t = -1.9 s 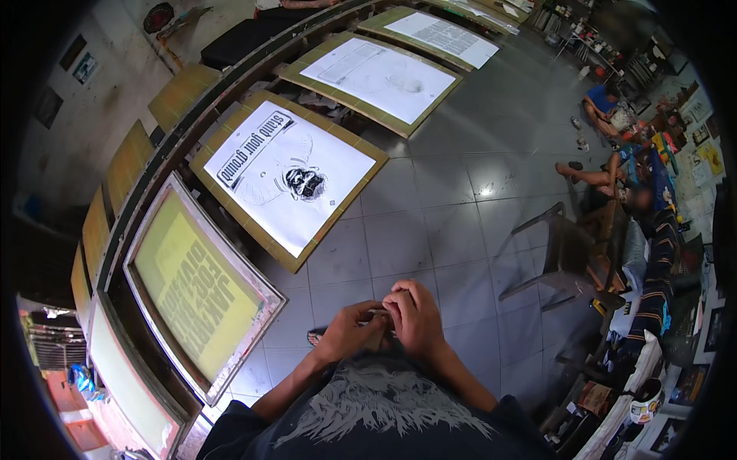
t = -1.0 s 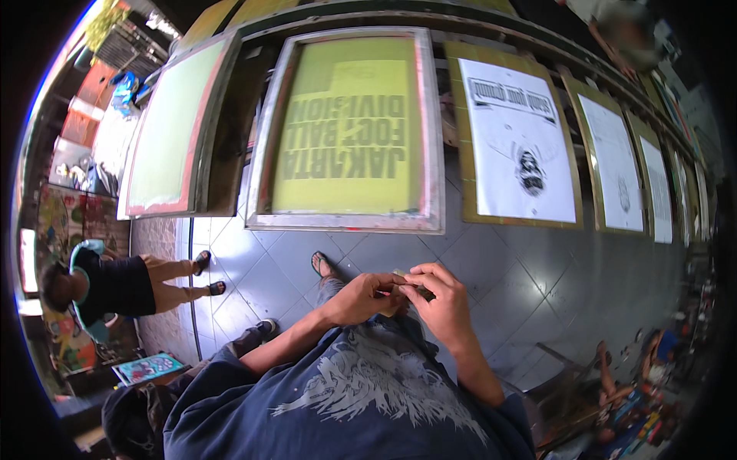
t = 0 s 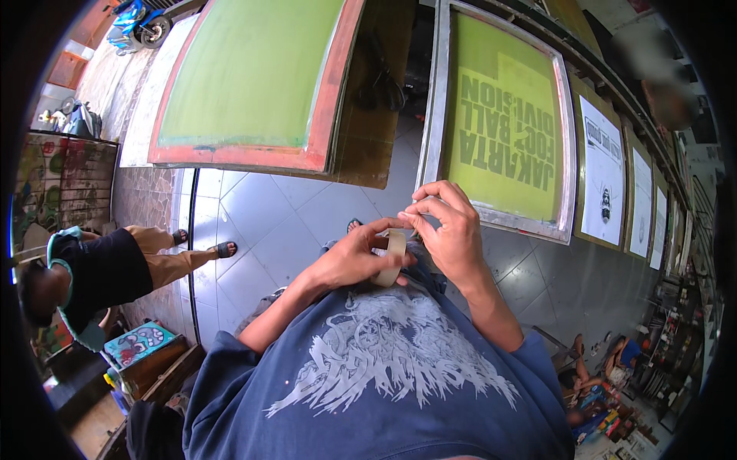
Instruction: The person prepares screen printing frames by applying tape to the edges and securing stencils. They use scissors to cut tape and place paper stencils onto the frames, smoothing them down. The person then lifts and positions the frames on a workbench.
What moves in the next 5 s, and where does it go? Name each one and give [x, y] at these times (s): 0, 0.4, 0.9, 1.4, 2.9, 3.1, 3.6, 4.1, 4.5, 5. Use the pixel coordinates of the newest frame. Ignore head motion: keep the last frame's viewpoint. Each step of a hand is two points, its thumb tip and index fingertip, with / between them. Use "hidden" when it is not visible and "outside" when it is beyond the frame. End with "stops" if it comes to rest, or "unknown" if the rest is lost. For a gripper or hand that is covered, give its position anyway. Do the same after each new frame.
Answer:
roll of clear tape: [390, 258] [384, 259] [388, 243] [375, 211] [458, 134] [473, 146] [487, 177] [467, 179] [483, 202] [374, 133]
large black scissors: [385, 85] [385, 85] [385, 85] hidden [566, 161] [575, 170] [566, 173] [584, 214] [539, 100] [572, 101]
small piece of clear tape: hidden hidden hidden hidden hidden hidden hidden [476, 109] [515, 162] [538, 147]
left hand: [405, 257]/[409, 226] [399, 264]/[407, 210] [386, 243]/[403, 203] [372, 220]/[372, 172] [451, 143]/[443, 59] [465, 158]/[475, 77] [477, 194]/[508, 115] [459, 195]/[480, 114] [473, 226]/[506, 161] [387, 159]/[406, 107]
right hand: [406, 216]/[414, 211] [406, 209]/[415, 202] [411, 168]/[412, 149] [376, 95]/[389, 71] [571, 217]/[565, 161] [588, 224]/[573, 167] [585, 213]/[570, 162] [587, 251]/[578, 185] [524, 156]/[524, 120] [537, 148]/[547, 115]

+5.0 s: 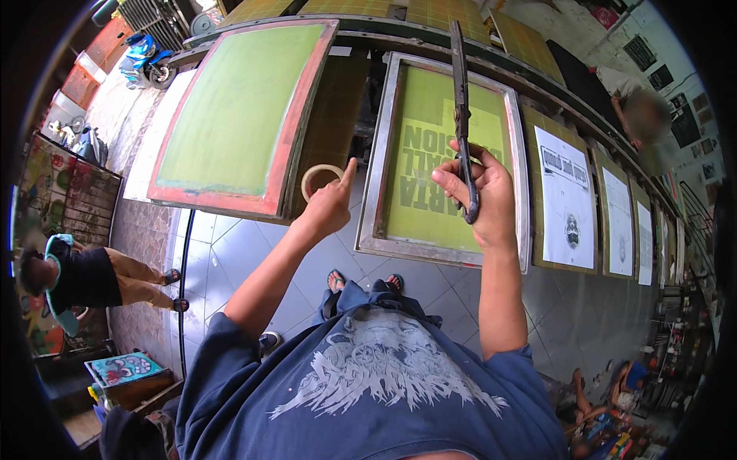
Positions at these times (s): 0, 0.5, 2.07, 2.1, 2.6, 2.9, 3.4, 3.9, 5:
large black scissors: [463, 124] [477, 142] [407, 246] [404, 245] [395, 227] [399, 217] [399, 216] [399, 211] [379, 238]
small piece of clear tape: [440, 175] [450, 188] [406, 122] [406, 118] [400, 139] [398, 148] [395, 147] [394, 146] [355, 139]
left hand: [334, 206]/[350, 160] [347, 187]/[342, 156] [388, 122]/[390, 126] [386, 118]/[388, 123] [381, 137]/[389, 144] [378, 146]/[385, 152] [380, 147]/[387, 151] [381, 147]/[387, 153] [365, 181]/[348, 147]
right hand: [434, 176]/[449, 145] [446, 187]/[460, 162] [399, 287]/[387, 252] [396, 293]/[385, 256] [385, 279]/[376, 239] [387, 269]/[380, 230] [386, 266]/[383, 232] [387, 261]/[387, 236] [385, 270]/[399, 252]

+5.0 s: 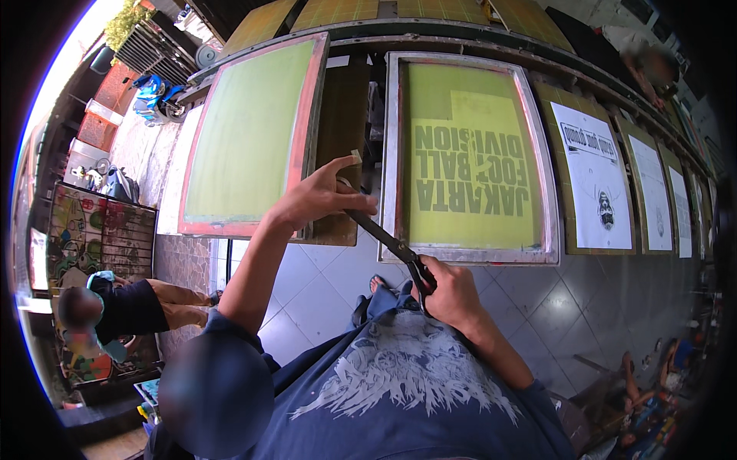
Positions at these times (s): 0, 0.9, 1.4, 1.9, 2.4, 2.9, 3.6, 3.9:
large black scissors: [397, 248] [351, 161] [349, 188] [349, 188] hidden hidden hidden hidden
small piece of clear tape: [356, 155] [252, 199] [304, 177] [539, 276] [621, 347] [661, 319] [691, 294] [691, 288]
small piece of clear tape: [375, 202] [290, 209] [332, 210] [531, 311] [606, 366] [654, 347] [683, 329] [685, 310]
left hand: [370, 197]/[353, 162] [278, 217]/[258, 199] [327, 210]/[305, 183] [531, 312]/[537, 275] [609, 369]/[617, 345] [655, 341]/[657, 318] [684, 315]/[688, 294] [688, 308]/[689, 288]
right hand: [406, 281]/[419, 261] [343, 181]/[351, 167] [352, 199]/[356, 199] [529, 317]/[529, 308] [600, 372]/[599, 366] [650, 356]/[655, 354] [683, 329]/[683, 327] [687, 314]/[684, 307]

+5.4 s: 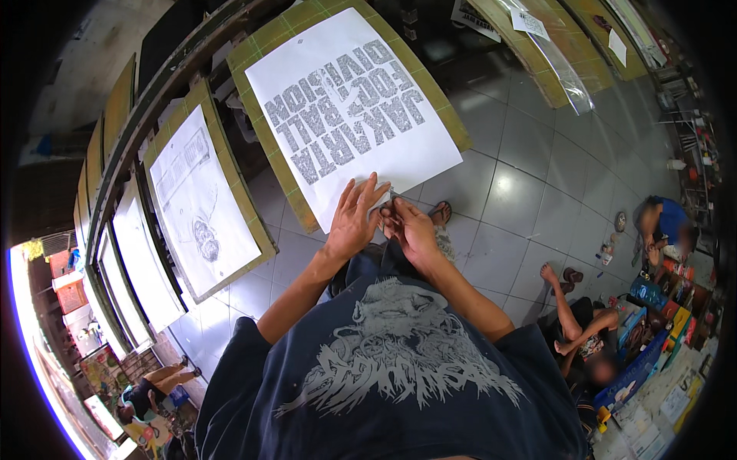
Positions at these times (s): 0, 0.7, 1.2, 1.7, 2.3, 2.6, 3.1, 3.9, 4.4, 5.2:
Jakarta Football Division paper stencil: [351, 113] [350, 113] [350, 113] [350, 115] [349, 114] [350, 114] [333, 114] [341, 113] stops
left hand: [377, 210]/[374, 173] [375, 210]/[376, 175] [376, 211]/[385, 182] [377, 213]/[380, 178] [383, 218]/[397, 183] [389, 213]/[393, 174] [307, 165]/[385, 169] [305, 99]/[304, 90] [307, 58]/[290, 37] [293, 32]/[287, 21]
right hand: [398, 202]/[389, 203] [399, 197]/[390, 197] [400, 194]/[390, 194] [414, 184]/[395, 192] [424, 182]/[404, 191] [425, 184]/[405, 190] [405, 184]/[403, 166] [406, 177]/[408, 172] [402, 185]/[405, 183] [344, 14]/[347, 18]

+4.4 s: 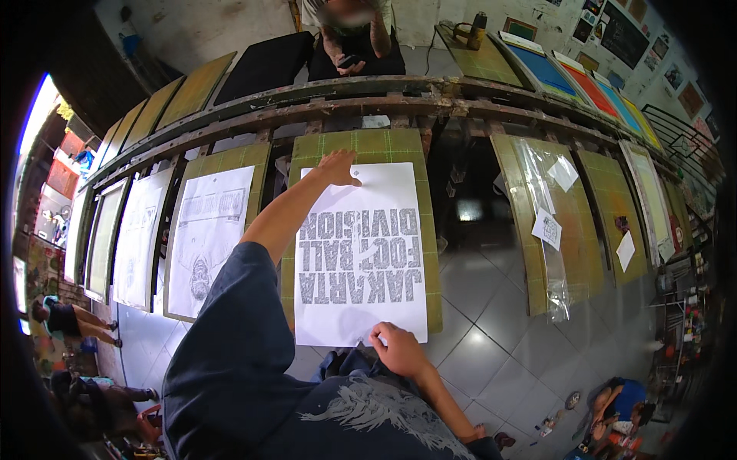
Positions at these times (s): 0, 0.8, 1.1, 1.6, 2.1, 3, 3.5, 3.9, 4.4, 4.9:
small piece of clear tape: hidden hidden [352, 125] [362, 154] [359, 158] hidden hidden hidden hidden hidden
left hand: [356, 183]/[353, 154] [355, 167]/[356, 151] [355, 166]/[348, 125] [355, 162]/[341, 114] [354, 164]/[336, 112] [334, 192]/[313, 160] [335, 290]/[326, 272] [320, 339]/[309, 318] [339, 343]/[335, 315] [345, 352]/[335, 315]
right hand: [371, 339]/[375, 337] [398, 185]/[400, 187] [367, 139]/[370, 139] [362, 149]/[366, 149] [364, 157]/[363, 157] [381, 159]/[378, 140] [350, 202]/[351, 171] [370, 247]/[377, 220] [385, 326]/[388, 300] [388, 324]/[391, 299]

